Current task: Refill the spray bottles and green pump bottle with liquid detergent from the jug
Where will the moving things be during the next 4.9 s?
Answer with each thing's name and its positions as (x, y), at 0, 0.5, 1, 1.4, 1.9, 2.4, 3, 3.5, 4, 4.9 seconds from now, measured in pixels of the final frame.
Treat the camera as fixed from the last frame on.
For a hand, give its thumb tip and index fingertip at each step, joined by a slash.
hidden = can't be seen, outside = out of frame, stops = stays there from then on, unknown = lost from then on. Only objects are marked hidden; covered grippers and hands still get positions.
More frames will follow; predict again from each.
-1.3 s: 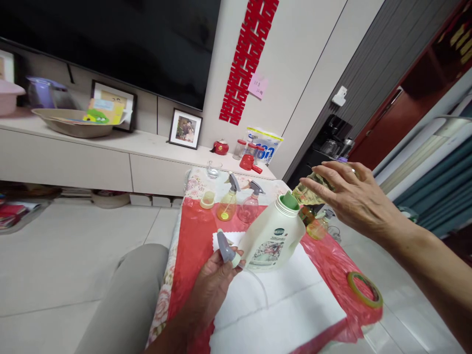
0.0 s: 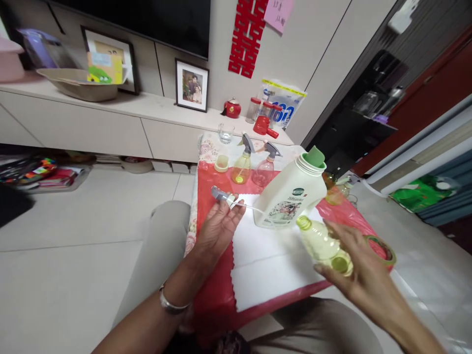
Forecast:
ribbed yellow spray bottle: (324, 246) (295, 254) (282, 251) (281, 257) (275, 266) (264, 254) (266, 252) (254, 248) (239, 190) (242, 180)
grey trigger spray head: (224, 198) (243, 208) (251, 214) (251, 212) hidden hidden (241, 199) (231, 196) (230, 158) (248, 156)
left hand: (228, 199)/(227, 198) (247, 212)/(248, 208) (256, 221)/(260, 215) (255, 221)/(260, 220) unknown
right hand: (321, 256)/(327, 220) (296, 267)/(303, 232) (280, 266)/(290, 231) (282, 266)/(287, 235) (290, 248)/(272, 244) (267, 272)/(282, 246) (284, 259)/(268, 246) (263, 269)/(269, 239) (278, 261)/(271, 245) (344, 206)/(349, 207)

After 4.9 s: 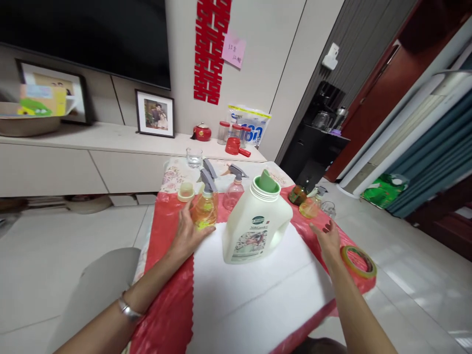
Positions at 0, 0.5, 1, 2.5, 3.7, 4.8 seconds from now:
smooth yellow spray bottle: (310, 207) (316, 210) (323, 212) outside (295, 172) (283, 153)
grey trigger spray head: (319, 191) (329, 191) (343, 192) (120, 265) (159, 273) (160, 270)
left hand: (214, 225)/(192, 199) (213, 230)/(187, 209) (208, 225)/(186, 209) (161, 262)/(181, 240) (197, 267)/(204, 251) (196, 268)/(205, 251)

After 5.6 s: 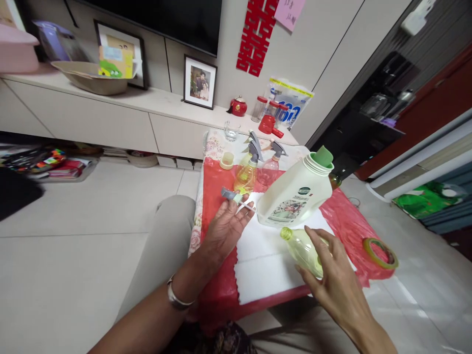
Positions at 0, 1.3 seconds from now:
smooth yellow spray bottle: (304, 251) (284, 256)
grey trigger spray head: (232, 197) (250, 212)
left hand: (236, 200)/(236, 197) (260, 219)/(257, 214)
right hand: (304, 261)/(307, 229) (313, 243)/(289, 233)

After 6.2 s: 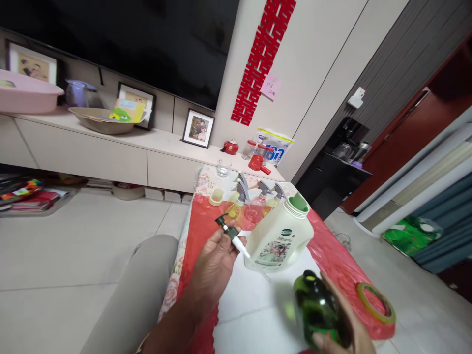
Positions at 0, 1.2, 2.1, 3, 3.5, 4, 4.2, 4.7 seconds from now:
green pump bottle: hidden (325, 197) (322, 193) (350, 235) (301, 300) (280, 293) (280, 300) (271, 290)
black pump head with tube: (229, 231) (241, 252) (241, 252) (237, 248) (236, 247) (252, 259) (252, 260) (240, 252)
left hand: (231, 234)/(234, 227) (241, 252)/(243, 244) (241, 253)/(243, 245) (237, 249)/(236, 244) (237, 250)/(235, 243) (253, 265)/(254, 257) (252, 268)/(253, 259) (240, 255)/(239, 248)

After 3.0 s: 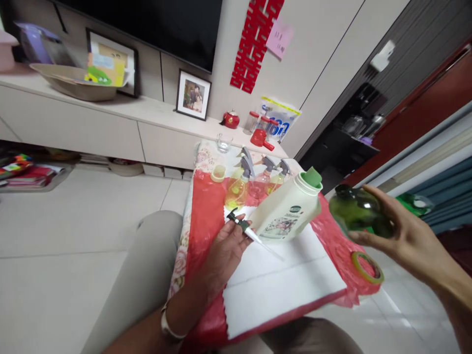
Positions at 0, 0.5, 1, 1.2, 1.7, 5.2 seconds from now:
green pump bottle: (359, 212) (303, 269) (283, 263) (284, 269) (275, 261) (274, 193)
black pump head with tube: (240, 222) (239, 222) (254, 232) (254, 233) (243, 226) (287, 183)
left hand: (242, 225)/(241, 220) (243, 226)/(240, 219) (260, 240)/(260, 232) (259, 244)/(260, 235) (246, 231)/(244, 224) (269, 266)/(268, 261)
right hand: (346, 225)/(357, 188) (309, 284)/(302, 246) (279, 280)/(285, 242) (284, 280)/(286, 243) (286, 284)/(302, 245) (312, 207)/(311, 206)

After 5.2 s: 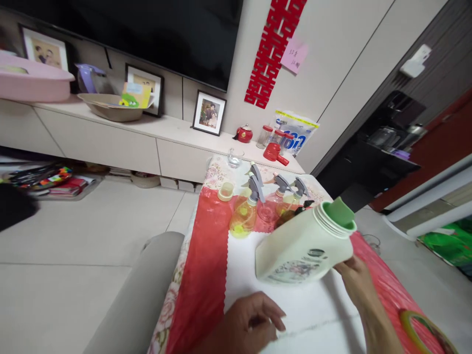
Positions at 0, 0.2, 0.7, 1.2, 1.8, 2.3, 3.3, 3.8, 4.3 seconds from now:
white detergent jug: (305, 249) (305, 249) (305, 249) (305, 249) (305, 249) (305, 249) (305, 249) (305, 249) (305, 259)
left hand: (280, 332)/(280, 322) (266, 294)/(268, 297) (259, 297)/(261, 319) (256, 344)/outside (242, 289)/(239, 344) (243, 297)/(240, 345) (247, 290)/(245, 337) (263, 276)/(262, 267) (288, 276)/(275, 231)
right hand: (340, 243)/(338, 239) (354, 284)/(353, 269) (291, 315)/(274, 337) outside (297, 317)/(273, 349) (293, 314)/(272, 351) (285, 305)/(268, 337) (375, 295)/(354, 286) (327, 258)/(320, 247)

